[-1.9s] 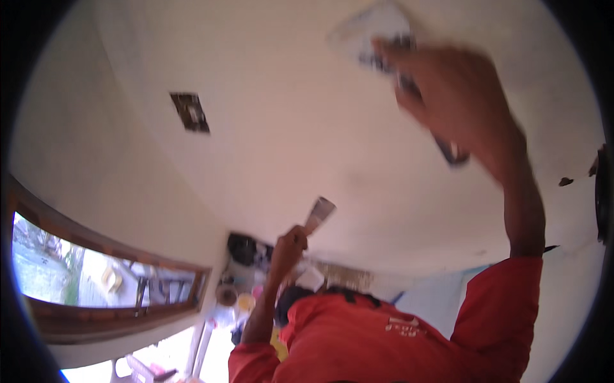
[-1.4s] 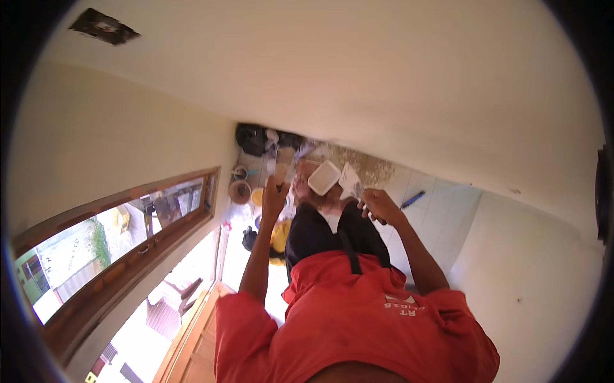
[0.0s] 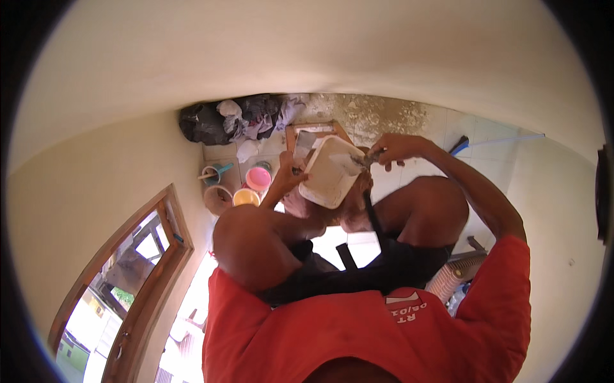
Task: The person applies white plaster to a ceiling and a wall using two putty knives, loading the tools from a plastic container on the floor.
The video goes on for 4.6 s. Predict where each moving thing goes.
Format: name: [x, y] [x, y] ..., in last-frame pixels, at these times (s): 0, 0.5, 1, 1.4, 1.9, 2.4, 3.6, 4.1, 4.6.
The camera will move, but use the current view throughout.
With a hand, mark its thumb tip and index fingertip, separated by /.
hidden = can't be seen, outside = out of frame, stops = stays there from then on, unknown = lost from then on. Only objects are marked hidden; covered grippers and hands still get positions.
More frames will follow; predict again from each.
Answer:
wide putty knife: [362, 161] [347, 155] [341, 146] [328, 154] [329, 175] [326, 153] [325, 153] [330, 163] [331, 178]
white rectangular plastic plaster container: [331, 172] [331, 170] [331, 163] stops
left hand: [309, 172]/[304, 170] [310, 171]/[302, 164] [310, 166]/[307, 151] [308, 171]/[303, 157] [308, 171]/[300, 153] [306, 171]/[299, 157] [307, 168]/[306, 162] [308, 172]/[297, 160] [307, 170]/[305, 161]
right hand: [382, 160]/[371, 158] [358, 161]/[351, 149] [347, 157]/[343, 145] [335, 160]/[328, 150] [335, 176]/[331, 170] [335, 160]/[326, 147] [331, 157]/[324, 148] [335, 168]/[328, 161] [340, 180]/[331, 173]

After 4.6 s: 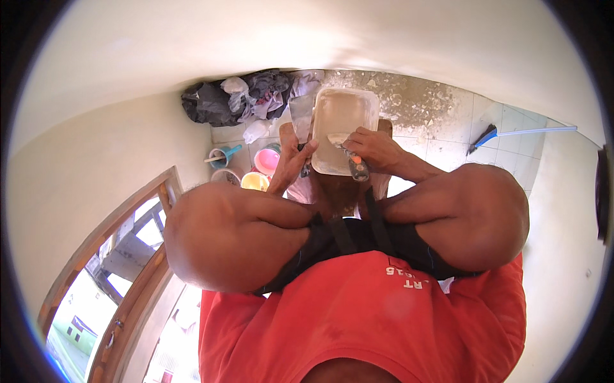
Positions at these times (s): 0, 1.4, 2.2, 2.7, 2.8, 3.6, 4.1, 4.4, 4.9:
wide putty knife: [347, 153] [339, 137] [348, 133] [349, 156] [349, 153] [353, 125] [358, 136] [360, 139] [359, 116]
narrow putty knife: [302, 129] [301, 129] [302, 127] [301, 129] [301, 128] [294, 102] [298, 112] [297, 115] [297, 104]
white rectangular plastic plaster container: [344, 131] [343, 132] [344, 133] [344, 133] [344, 132] [337, 113] [334, 126] [334, 127] [329, 102]
left hand: [317, 141]/[316, 131] [316, 145]/[318, 130] [315, 147]/[317, 139] [316, 145]/[316, 127] [316, 143]/[314, 126] [311, 126]/[301, 112] [314, 135]/[305, 120] [316, 140]/[309, 122] [332, 136]/[313, 107]
right hand: [359, 157]/[348, 148] [339, 152]/[342, 144] [352, 137]/[344, 126] [359, 161]/[349, 152] [361, 159]/[350, 151] [363, 134]/[358, 120] [384, 145]/[376, 136] [385, 152]/[379, 139] [381, 148]/[376, 127]

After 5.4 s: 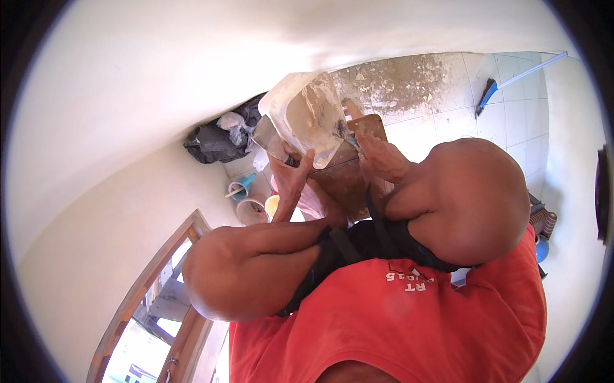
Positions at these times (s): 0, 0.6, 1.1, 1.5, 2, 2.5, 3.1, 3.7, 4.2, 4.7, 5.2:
wide putty knife: [345, 132] [335, 148] [334, 128] [340, 101] [353, 122] [364, 106] hidden hidden hidden hidden hidden
narrow putty knife: [273, 144] [272, 139] [254, 151] [261, 142] [288, 145] [273, 145] [78, 342] hidden hidden hidden hidden
white rectangular plastic plaster container: [306, 117] [303, 114] [277, 120] [293, 127] [320, 152] outside stops
left hand: [311, 151]/[293, 147] [310, 147]/[291, 139] [274, 147]/[273, 144] [283, 146]/[282, 146] [305, 156]/[300, 154] [276, 154]/[280, 157] [95, 367]/[120, 355] unknown
right hand: [415, 204]/[392, 187] [427, 223]/[403, 214] [373, 142]/[355, 126] [376, 127]/[363, 117] [392, 135]/[376, 136] [404, 117]/[384, 113] unknown

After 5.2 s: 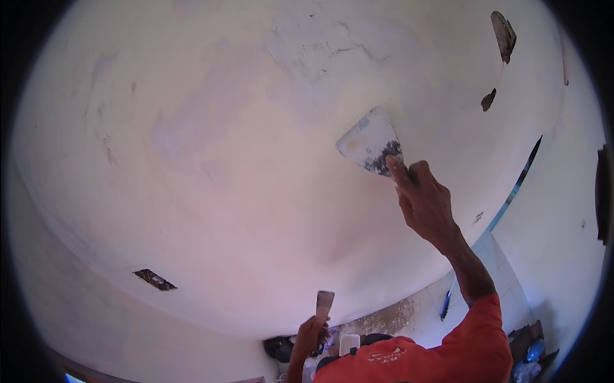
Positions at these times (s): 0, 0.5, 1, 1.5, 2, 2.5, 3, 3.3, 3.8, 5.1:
wide putty knife: [383, 155] [393, 221] [397, 233] [378, 258] [384, 235] [365, 250] [367, 244] [361, 250] [360, 256] [406, 76]
narrow putty knife: [322, 311] [324, 272] [334, 277] [332, 285] [330, 282] [333, 274] [328, 282] [337, 277] [334, 279] [305, 305]
left hand: [321, 317]/[328, 320] [320, 281]/[331, 285] [324, 284]/[340, 296] [325, 293]/[333, 304] [320, 290]/[331, 301] [325, 281]/[334, 295] [320, 291]/[327, 302] [327, 285]/[335, 299] [325, 287]/[333, 299] [302, 317]/[301, 306]
right hand: [405, 190]/[397, 156] [414, 238]/[398, 235] [396, 246]/[390, 230] [384, 242]/[375, 238] [387, 243]/[378, 231] [373, 252]/[362, 241] [382, 250]/[373, 238] [378, 255]/[369, 243] [383, 258]/[375, 248] [437, 105]/[409, 80]

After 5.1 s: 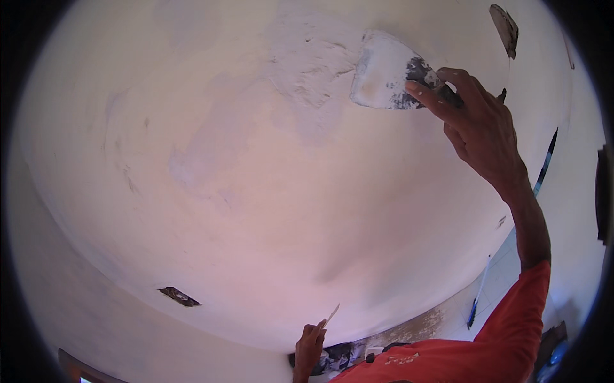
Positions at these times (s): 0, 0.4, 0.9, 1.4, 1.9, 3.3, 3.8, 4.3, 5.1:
wide putty knife: [413, 79] [386, 75] [442, 87] [358, 126] [364, 169] [378, 146] [380, 151] [376, 148] [391, 110]
narrow putty knife: [328, 319] [331, 321] [335, 323] [339, 324] [340, 321] [337, 328] [340, 326] [342, 326] [333, 328]
right hand: [451, 108]/[415, 84] [435, 93]/[397, 78] [477, 123]/[452, 89] [372, 167]/[358, 125] [367, 200]/[362, 160] [375, 184]/[379, 139] [371, 191]/[373, 147] [372, 193]/[374, 150] [388, 146]/[394, 104]

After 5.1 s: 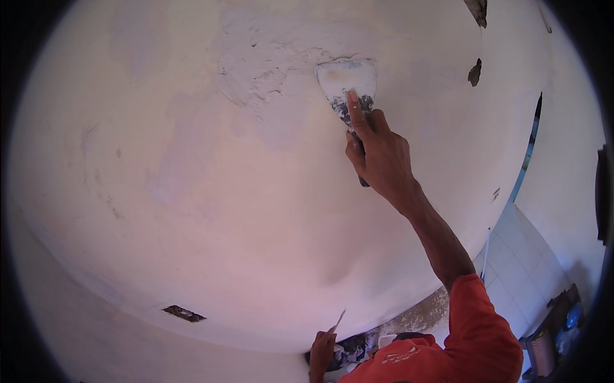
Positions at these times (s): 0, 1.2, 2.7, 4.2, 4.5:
wide putty knife: [351, 101] [393, 102] [309, 207] [367, 143] [292, 149]
right hand: [355, 139]/[353, 95] [374, 136]/[385, 99] [323, 232]/[312, 191] [355, 183]/[360, 141] [297, 184]/[298, 138]

